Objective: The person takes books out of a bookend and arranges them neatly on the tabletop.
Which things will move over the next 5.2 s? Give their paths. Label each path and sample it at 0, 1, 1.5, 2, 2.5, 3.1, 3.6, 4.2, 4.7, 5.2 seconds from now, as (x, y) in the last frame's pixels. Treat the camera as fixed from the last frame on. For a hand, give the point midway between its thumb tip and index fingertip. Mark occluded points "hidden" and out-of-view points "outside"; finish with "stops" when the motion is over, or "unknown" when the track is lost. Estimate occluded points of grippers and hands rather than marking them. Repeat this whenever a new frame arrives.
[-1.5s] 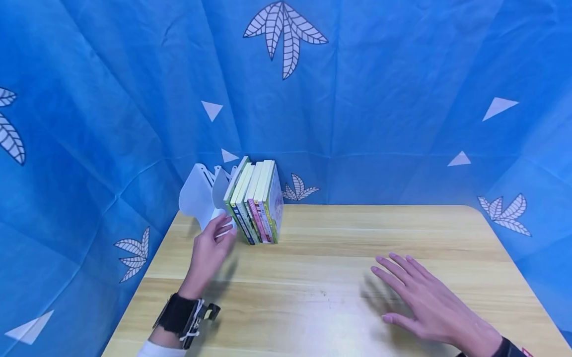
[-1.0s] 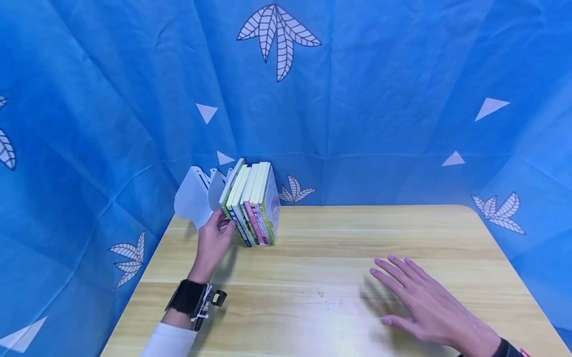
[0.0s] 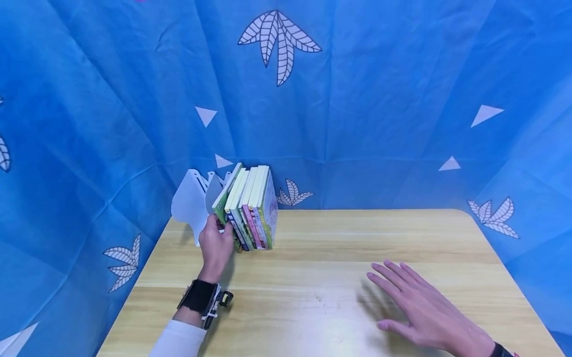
green children's book with cartoon kids: (225, 203) (210, 238) (205, 262) (264, 293) (300, 308) (325, 317) (326, 310) (328, 294) (322, 259) (313, 242)
left hand: (219, 221) (182, 248) (171, 268) (228, 283) (265, 294) (290, 300) (293, 294) (283, 278) (256, 256) (224, 234)
right hand: (366, 298) (366, 300) (364, 299) (359, 297) (348, 303) (348, 314) (351, 310) (351, 288) (343, 253) (332, 236)

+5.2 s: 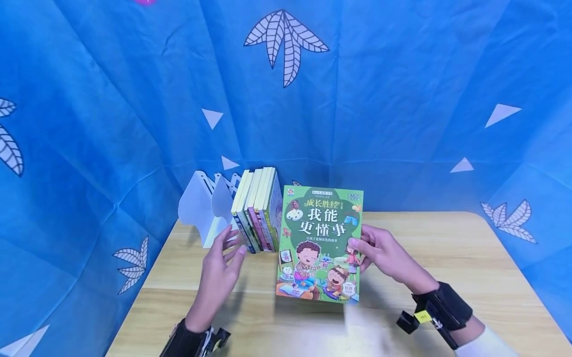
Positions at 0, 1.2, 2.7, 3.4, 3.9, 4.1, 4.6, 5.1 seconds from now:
green children's book with cartoon kids: (320, 246) (308, 232) (306, 237) (307, 242) stops
left hand: (230, 236) (231, 222) (235, 222) stops
right hand: (340, 239) (322, 226) (320, 234) (322, 242) (323, 244) (323, 244) (331, 245) (340, 251)

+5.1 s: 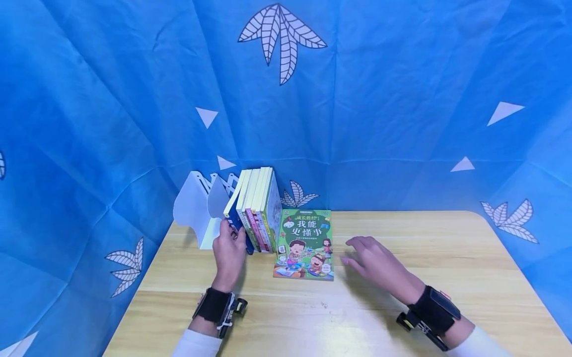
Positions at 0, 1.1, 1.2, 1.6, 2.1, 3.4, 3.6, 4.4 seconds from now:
blue Diary of a Wimpy Kid book: (233, 214) (235, 217) (234, 218) (234, 221) (234, 224) (236, 231) (235, 233) (234, 241)
left hand: (233, 225) (234, 229) (234, 230) (233, 232) (231, 236) (229, 246) (229, 249) (225, 255)
right hand: (339, 253) (346, 272) (346, 274) (345, 279) (344, 284) (345, 292) stops

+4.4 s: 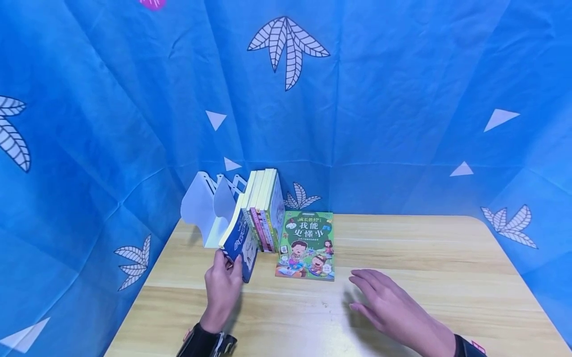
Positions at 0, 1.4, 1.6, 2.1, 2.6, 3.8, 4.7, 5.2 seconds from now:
blue Diary of a Wimpy Kid book: (239, 239) (224, 251) (225, 254) (240, 261) (263, 276) (312, 301) (323, 304) (325, 302)
left hand: (230, 252) (205, 268) (203, 273) (213, 277) (235, 285) (281, 303) (296, 301) (292, 300)
right hand: (344, 291) (345, 292) (345, 294) (343, 293) (342, 290) (337, 292) (343, 305) (344, 299)

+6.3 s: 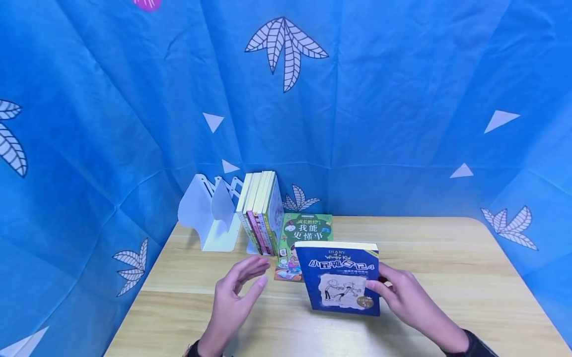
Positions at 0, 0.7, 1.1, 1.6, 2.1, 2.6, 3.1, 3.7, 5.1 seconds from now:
blue Diary of a Wimpy Kid book: (340, 280) (352, 263) (357, 258) (361, 253) (362, 253) (365, 253) (362, 247) stops
left hand: (256, 268) (232, 246) (229, 238) (232, 229) (232, 224) (234, 222) stops
right hand: (355, 277) (367, 261) (370, 256) (374, 252) (376, 252) (377, 251) (373, 247) (372, 249) (377, 242)

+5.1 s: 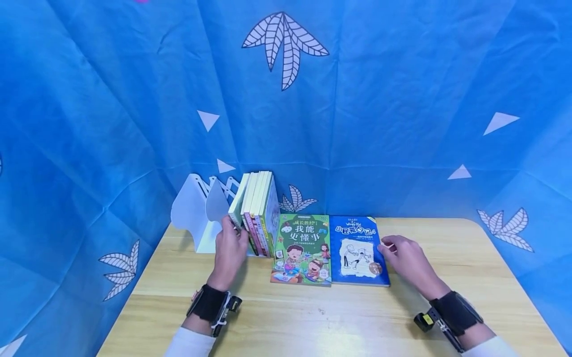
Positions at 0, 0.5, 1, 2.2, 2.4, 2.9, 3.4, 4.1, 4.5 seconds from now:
pale green illustrated book: (237, 213) (236, 215) (237, 218) (236, 229) (236, 231) (235, 237) (234, 245) (233, 254) (232, 260)
left hand: (233, 223) (234, 227) (235, 229) (230, 241) (229, 242) (226, 248) (222, 253) (218, 260) (215, 266)
right hand: (375, 243) (373, 249) (375, 252) (369, 257) (368, 258) (365, 258) (365, 261) (360, 264) (359, 266)

